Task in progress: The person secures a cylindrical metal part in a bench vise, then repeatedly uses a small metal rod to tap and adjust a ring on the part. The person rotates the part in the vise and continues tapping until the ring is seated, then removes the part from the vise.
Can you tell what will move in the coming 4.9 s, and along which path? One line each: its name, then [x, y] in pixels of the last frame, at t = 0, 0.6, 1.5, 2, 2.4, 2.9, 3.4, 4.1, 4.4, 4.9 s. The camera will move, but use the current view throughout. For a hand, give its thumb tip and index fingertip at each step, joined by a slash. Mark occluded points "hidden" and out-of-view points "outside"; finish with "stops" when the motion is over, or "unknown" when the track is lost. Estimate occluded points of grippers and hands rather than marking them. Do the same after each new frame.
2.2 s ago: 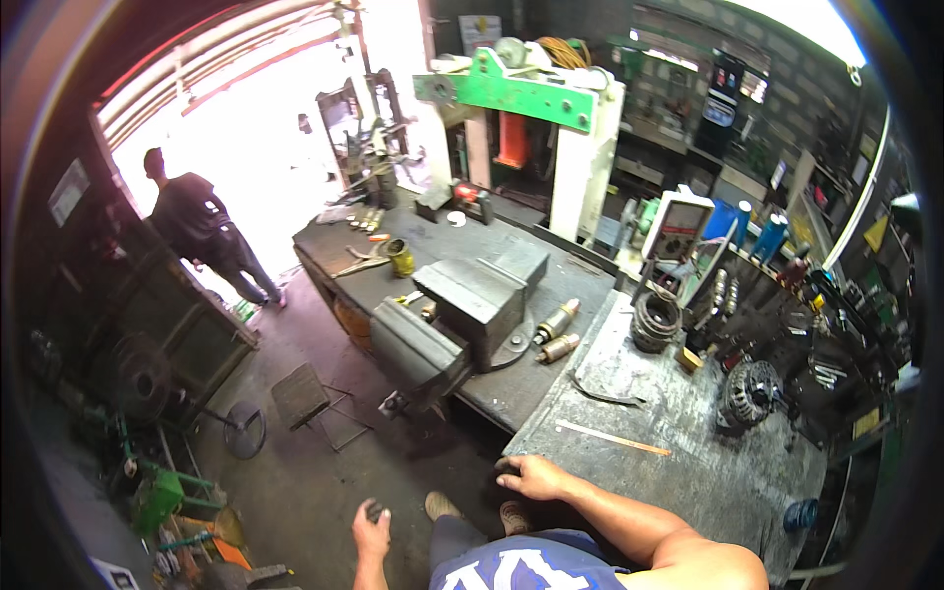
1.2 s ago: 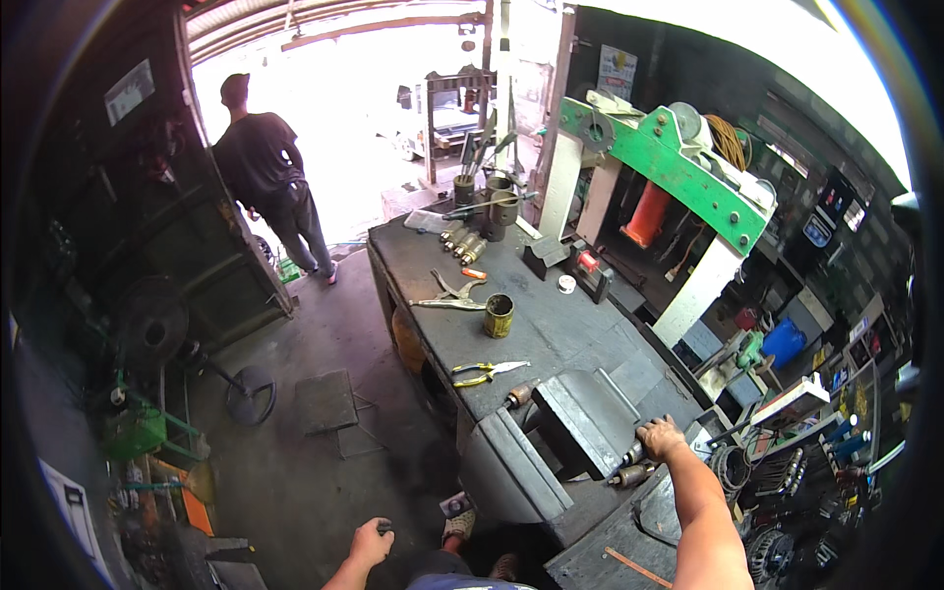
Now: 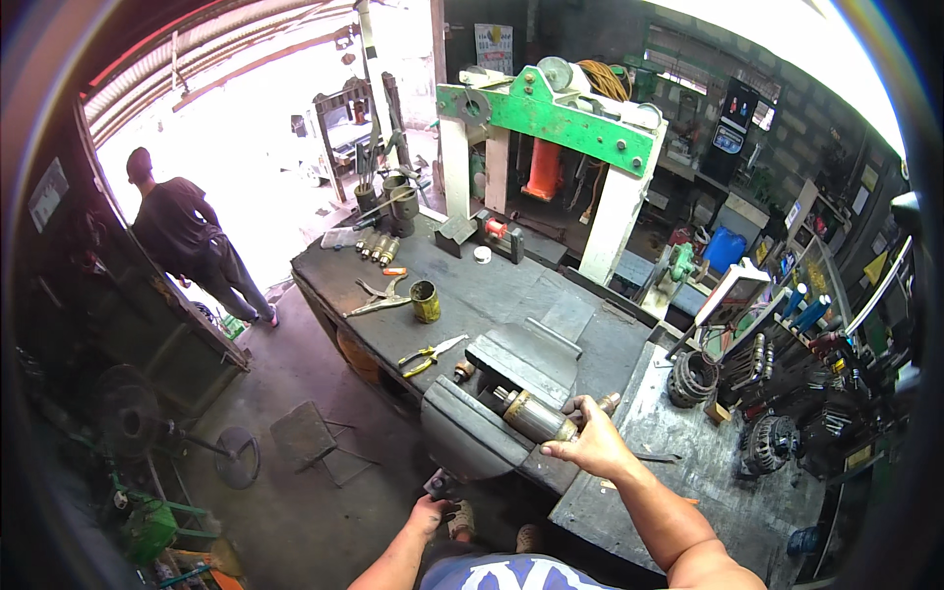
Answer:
dark sandpaper strip: [652, 457] [652, 457] [652, 457] [652, 457] [652, 457] [636, 455] [626, 521] [593, 422] [573, 451] [571, 449]
steel vise handle bar: [438, 485] [389, 437] [385, 439] [377, 435] [386, 440] [417, 458] [406, 457] stops
left hand: [450, 499]/[456, 498] [389, 451]/[398, 438] [364, 434]/[373, 421] [332, 382]/[339, 386] [341, 388]/[345, 388] [437, 492]/[435, 478] [604, 528]/[611, 498] [544, 481]/[545, 490] [545, 469]/[546, 484] [550, 470]/[551, 489]
right hand: [543, 451]/[567, 412] [542, 447]/[565, 411] [544, 446]/[567, 412] [562, 429]/[566, 417] [623, 481]/[627, 471] [648, 461]/[648, 454] [615, 529]/[610, 515] [604, 413]/[605, 417] [590, 423]/[594, 431] [575, 426]/[582, 444]

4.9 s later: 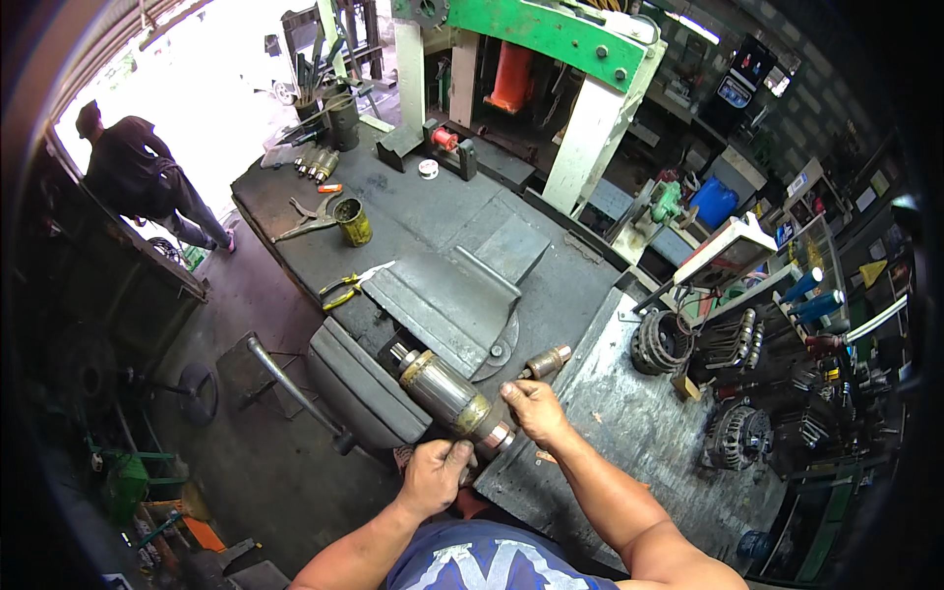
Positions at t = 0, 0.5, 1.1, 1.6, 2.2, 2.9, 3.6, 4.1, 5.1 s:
dark sandpaper strip: [488, 425] [514, 426] [517, 432] [518, 443] [521, 429] [516, 427] [480, 453] [486, 448] [471, 462]
left hand: [469, 440]/[471, 460] [456, 442]/[460, 467] [452, 439]/[457, 467] [468, 452]/[465, 476] [452, 444]/[451, 470] [451, 446]/[452, 465] [460, 445]/[462, 461] [464, 452]/[471, 463] [453, 456]/[461, 466]
right hand: [503, 390]/[512, 412] [494, 400]/[499, 418] [494, 397]/[501, 417] [504, 392]/[505, 414] [482, 389]/[484, 406] [492, 389]/[487, 404] [512, 389]/[511, 401] [505, 378]/[501, 385] [518, 372]/[513, 386]

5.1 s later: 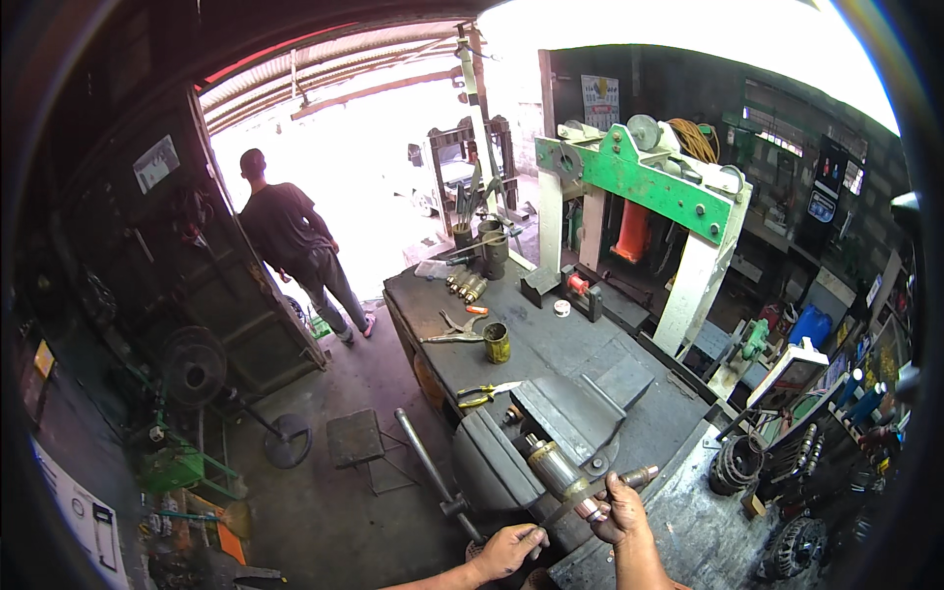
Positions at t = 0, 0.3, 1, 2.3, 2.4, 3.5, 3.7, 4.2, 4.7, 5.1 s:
dark sandpaper strip: [577, 499] [577, 499] [579, 510] [560, 506] [560, 503] [596, 513] [601, 511] [571, 511] [579, 507] [563, 509]
left hand: [543, 532]/[545, 545] [542, 533]/[544, 547] [543, 535]/[547, 546] [541, 528]/[538, 547] [539, 529]/[535, 547] [566, 531]/[571, 528] [573, 536]/[583, 529] [554, 524]/[560, 525] [558, 529]/[558, 547] [550, 524]/[542, 546]
right hand: [613, 473]/[606, 485] [608, 482]/[607, 490] [624, 474]/[614, 491] [588, 484]/[579, 506] [589, 485]/[579, 507] [605, 475]/[615, 488] [614, 464]/[624, 479] [599, 484]/[607, 493] [595, 478]/[593, 492] [591, 480]/[587, 500]

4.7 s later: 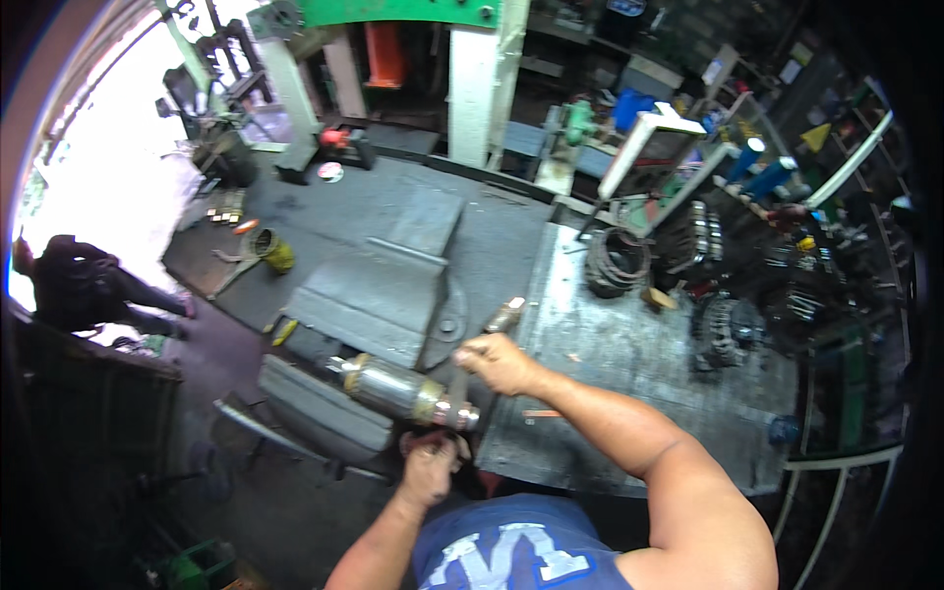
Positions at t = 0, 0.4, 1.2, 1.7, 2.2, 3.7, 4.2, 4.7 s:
dark sandpaper strip: [456, 395] [440, 409] [433, 403] [465, 399] [510, 375] [458, 404] [468, 399] [468, 416]
left hand: [449, 435]/[466, 448] [437, 436]/[449, 457] [433, 442]/[440, 464] [453, 411]/[457, 415] [490, 409]/[499, 394] [452, 426]/[460, 447] [458, 423]/[464, 436] [452, 428]/[457, 446]
right hand: [453, 355]/[462, 369] [449, 359]/[461, 380] [455, 368]/[462, 386] [460, 360]/[481, 358] [485, 318]/[497, 321] [454, 367]/[471, 375] [451, 355]/[472, 365] [466, 371]/[486, 381]

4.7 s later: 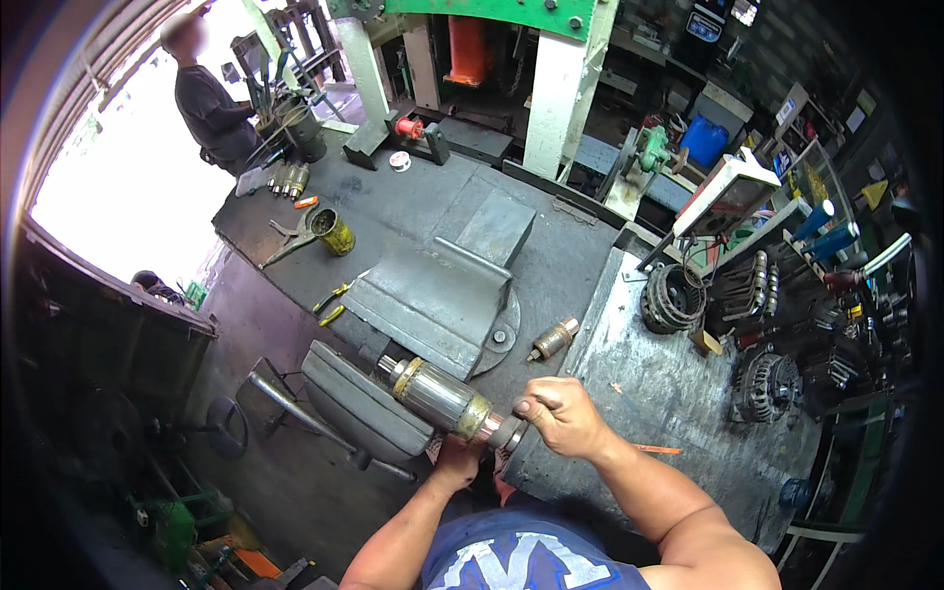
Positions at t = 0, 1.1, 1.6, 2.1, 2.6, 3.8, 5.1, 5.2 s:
dark sandpaper strip: [504, 431] [483, 417] [536, 406] [541, 419] [511, 417] [462, 439] [516, 420] [516, 428]
left hand: [486, 438]/[486, 456] [470, 440]/[476, 462] [516, 424]/[520, 419] [518, 426]/[526, 413] [489, 437]/[498, 440] [457, 462]/[461, 489] [477, 447]/[479, 465] [479, 444]/[482, 463]
right hand: [513, 388]/[529, 399] [494, 380]/[504, 393] [526, 375]/[541, 377] [531, 383]/[544, 383] [514, 372]/[530, 389] [475, 421]/[468, 447] [523, 384]/[548, 391] [521, 390]/[549, 393]

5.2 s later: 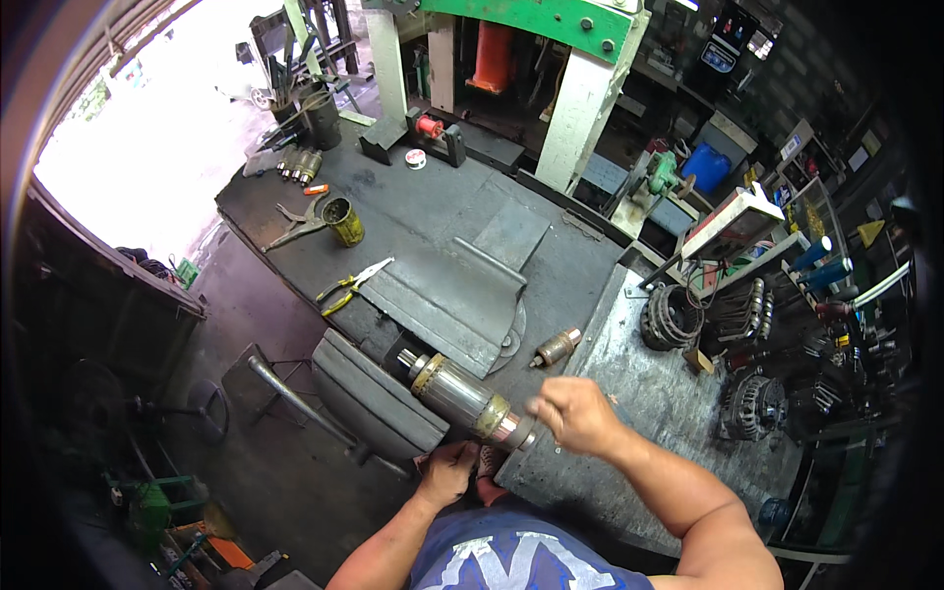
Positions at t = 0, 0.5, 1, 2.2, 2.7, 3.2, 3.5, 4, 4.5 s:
dark sandpaper strip: [521, 431] [535, 406] [530, 432] [489, 418] [495, 429] [541, 408] [543, 405] [526, 418] [507, 420]
left hand: [482, 445]/[482, 464] [496, 430]/[507, 423] [499, 435]/[494, 453] [471, 436]/[474, 459] [474, 441]/[478, 465] [507, 428]/[508, 438] [515, 427]/[520, 427] [492, 432]/[499, 448] [476, 448]/[475, 470]
right hand: [529, 393]/[555, 398] [539, 367]/[558, 373] [536, 391]/[556, 394] [510, 389]/[509, 400] [512, 398]/[521, 410] [541, 371]/[564, 372] [544, 370]/[559, 371] [533, 383]/[551, 389] [527, 384]/[545, 395]

